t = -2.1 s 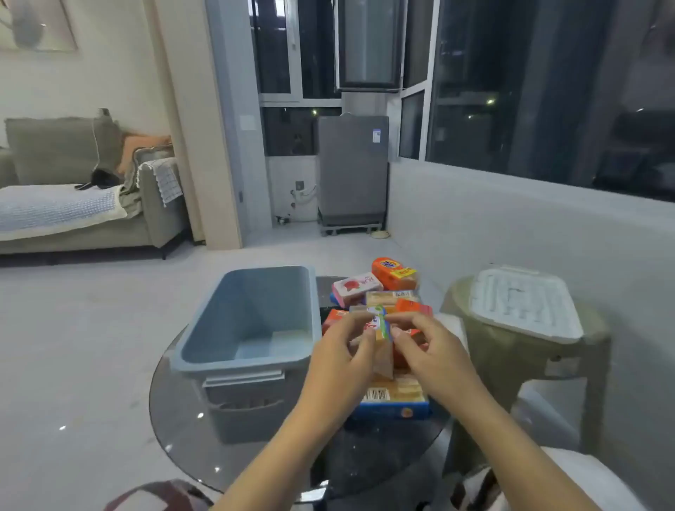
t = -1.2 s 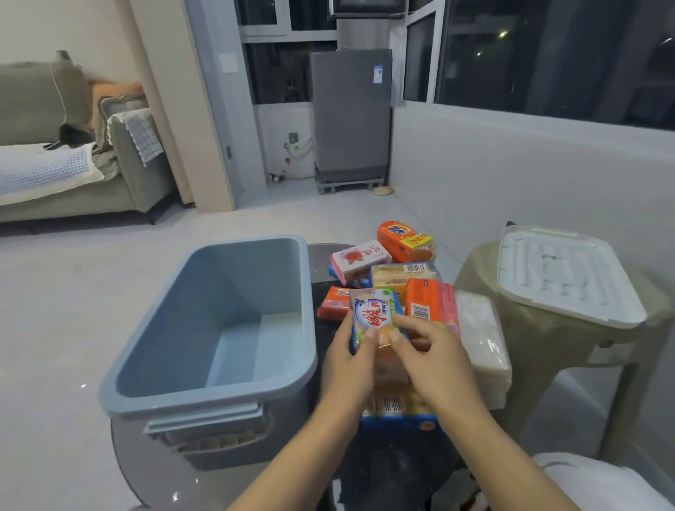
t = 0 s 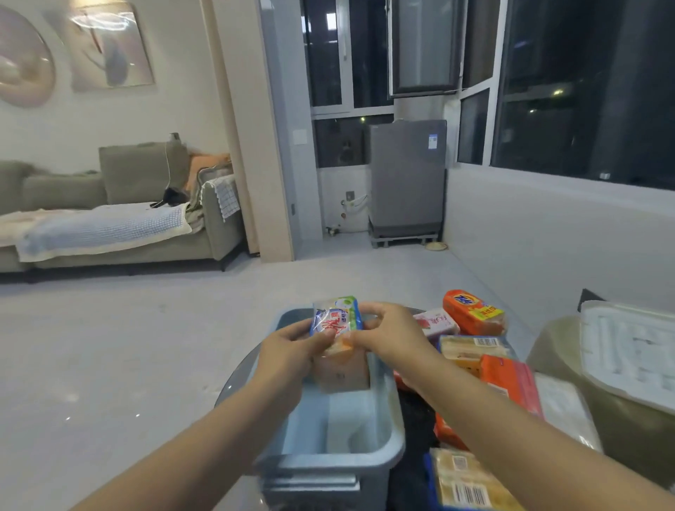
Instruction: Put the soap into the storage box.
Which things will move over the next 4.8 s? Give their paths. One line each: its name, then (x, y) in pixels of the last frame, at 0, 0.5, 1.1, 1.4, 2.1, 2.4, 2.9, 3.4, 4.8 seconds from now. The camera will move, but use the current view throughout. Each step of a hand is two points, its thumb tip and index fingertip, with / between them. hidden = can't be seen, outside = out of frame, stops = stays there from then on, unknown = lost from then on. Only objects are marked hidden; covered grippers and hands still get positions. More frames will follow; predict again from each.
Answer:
yellow soap with blue-green label: (340, 343) (326, 371) (332, 386) (332, 385) (361, 380) (357, 389) stops
white soap pack in clear wrap: (564, 413) (564, 413) (564, 413) (564, 413) (564, 413) (564, 413) (564, 413) (565, 434) (561, 386)
left hand: (334, 336)/(334, 322) (314, 347)/(323, 346) (324, 351)/(329, 366) (328, 359)/(336, 364) (363, 351)/(370, 358) (370, 322)/(369, 316) (521, 369)/(522, 359) (547, 417)/(537, 401) (543, 338)/(512, 319)
right hand: (344, 339)/(346, 312) (334, 358)/(333, 354) (322, 341)/(335, 335) (354, 339)/(363, 305) (372, 334)/(384, 307) (407, 340)/(407, 314) (551, 383)/(533, 369) (560, 432)/(572, 414) (578, 381)/(554, 364)

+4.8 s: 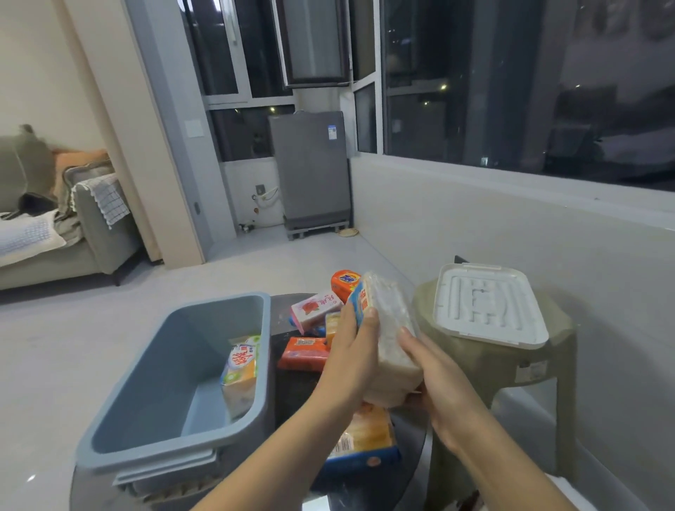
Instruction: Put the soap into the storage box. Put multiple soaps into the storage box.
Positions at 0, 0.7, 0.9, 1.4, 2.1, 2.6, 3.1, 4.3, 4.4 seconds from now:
white soap pack in clear wrap: (387, 337) (212, 314) (191, 323) (179, 359) (192, 388) (187, 389) (188, 387) (213, 412) (213, 412)
left hand: (372, 300)/(358, 289) (201, 288)/(208, 281) (167, 299)/(200, 298) (145, 352)/(148, 330) (146, 352)/(143, 331) (141, 350)/(152, 327) (140, 351)/(142, 327) (307, 302)/(316, 299) (313, 297)/(319, 298)
right hand: (398, 330)/(385, 320) (211, 303)/(220, 292) (185, 309)/(211, 308) (180, 344)/(177, 354) (185, 380)/(185, 384) (178, 396)/(202, 372) (185, 408)/(203, 380) (340, 310)/(337, 306) (347, 312)/(346, 309)

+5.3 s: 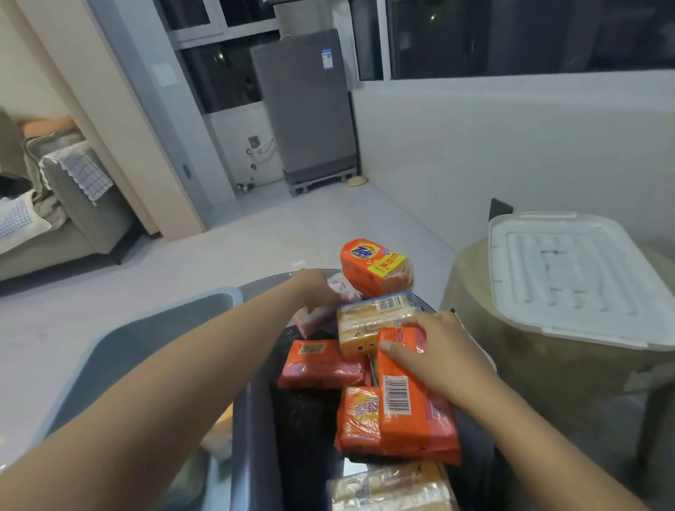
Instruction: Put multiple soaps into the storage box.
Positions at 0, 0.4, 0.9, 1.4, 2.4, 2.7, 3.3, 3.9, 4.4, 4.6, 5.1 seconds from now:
pink soap with rose picture: (327, 300) (327, 303) (319, 290) (298, 309) (296, 331) (297, 339) (301, 336) (299, 334) (300, 318) (296, 295) (166, 363)
orange Tide soap: (377, 268) (377, 268) (377, 268) (377, 268) (308, 273) (284, 308) stops
green and white soap packet: hidden hidden hidden hidden hidden (368, 286) (368, 281) (368, 277) (383, 267) (383, 227) (253, 270)
left hand: (351, 296)/(327, 290) (348, 300)/(320, 287) (339, 268)/(323, 280) (310, 275)/(291, 295) (308, 295)/(303, 280) (311, 304)/(306, 279) (313, 297)/(304, 272) (312, 296)/(303, 270) (306, 285)/(296, 260) (296, 261)/(283, 237) (148, 314)/(139, 324)
right hand: (379, 337)/(395, 310) (382, 350)/(397, 325) (388, 358)/(405, 335) (376, 313)/(389, 293) (312, 287)/(311, 261) (325, 270)/(323, 255) (363, 293)/(383, 290) (372, 281)/(389, 282) (388, 278)/(401, 281) (389, 234)/(397, 238) (281, 277)/(303, 274)

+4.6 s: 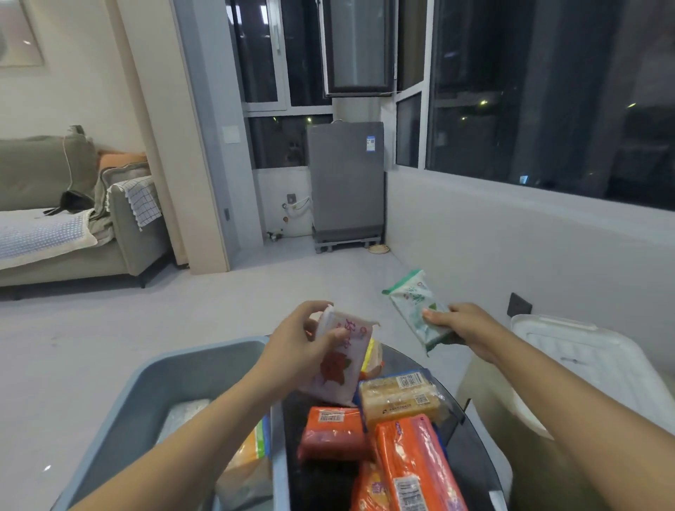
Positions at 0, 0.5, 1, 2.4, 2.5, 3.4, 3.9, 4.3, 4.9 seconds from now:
pink soap with rose picture: (337, 357) (228, 403) outside outside outside hidden hidden hidden hidden
green and white soap packet: (419, 309) (332, 336) (218, 424) (164, 460) (168, 459) outside outside outside outside
left hand: (343, 327)/(333, 303) (226, 353)/(210, 359) (171, 468)/(171, 449) (173, 433)/(174, 456) (172, 402)/(197, 418) (178, 452)/(184, 451) outside/(173, 506) outside/(176, 503) outside
right hand: (420, 314)/(426, 319) (339, 342)/(349, 340) (247, 414)/(272, 381) (222, 424)/(242, 393) (223, 420)/(242, 388) (205, 459)/(209, 436) (227, 454)/(207, 440) (227, 454)/(206, 447) (228, 456)/(204, 454)

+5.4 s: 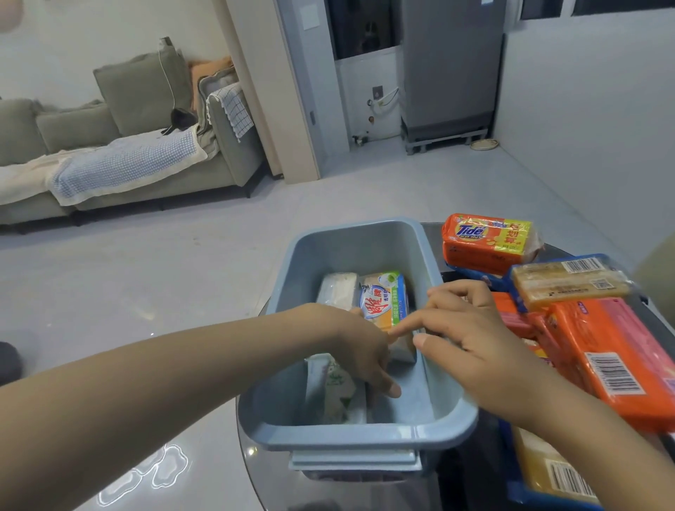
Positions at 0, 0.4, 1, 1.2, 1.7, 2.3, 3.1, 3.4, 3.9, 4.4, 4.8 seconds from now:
orange soap with barcode: (620, 360) (620, 360) (620, 360) (622, 362) (626, 365) (621, 372) (628, 289) (548, 260) (384, 314) (398, 371) (401, 373)
left hand: (401, 386)/(368, 387) (397, 380)/(368, 388) (431, 273)/(439, 298) (472, 259)/(468, 266) (598, 327)/(574, 320) (595, 357)/(564, 345) (620, 251)/(552, 236) (524, 219)/(463, 205) (379, 276)/(373, 277) (391, 350)/(393, 351) (388, 362)/(386, 368)
right hand: (409, 329)/(386, 335) (412, 332)/(382, 328) (492, 324)/(469, 311) (548, 312)/(526, 298) (626, 338)/(616, 342) (623, 349)/(609, 360) (650, 266)/(627, 241) (579, 236)/(571, 203) (405, 284)/(394, 257) (416, 311)/(410, 287) (422, 312)/(414, 286)

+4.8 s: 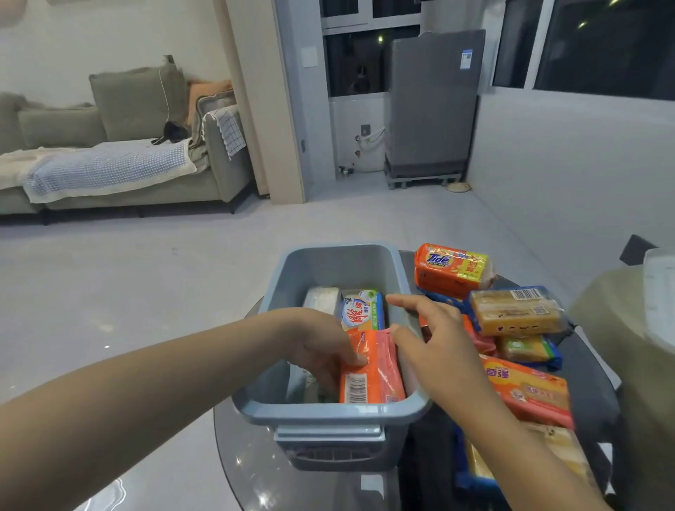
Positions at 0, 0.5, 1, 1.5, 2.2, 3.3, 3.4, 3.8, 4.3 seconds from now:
orange soap with barcode: (371, 369) (347, 317) (351, 304) (353, 301) (353, 301) (353, 301) (356, 297) (359, 303) (371, 361)
left hand: (360, 365)/(358, 370) (335, 303)/(334, 311) (354, 303)/(340, 305) (393, 366)/(366, 367) (357, 366)/(347, 364) (374, 359)/(366, 357) (366, 327)/(350, 339) (359, 287)/(324, 281) (381, 349)/(369, 334)
right hand: (392, 319)/(387, 295) (393, 321)/(386, 295) (394, 323)/(387, 297) (397, 328)/(389, 303) stops

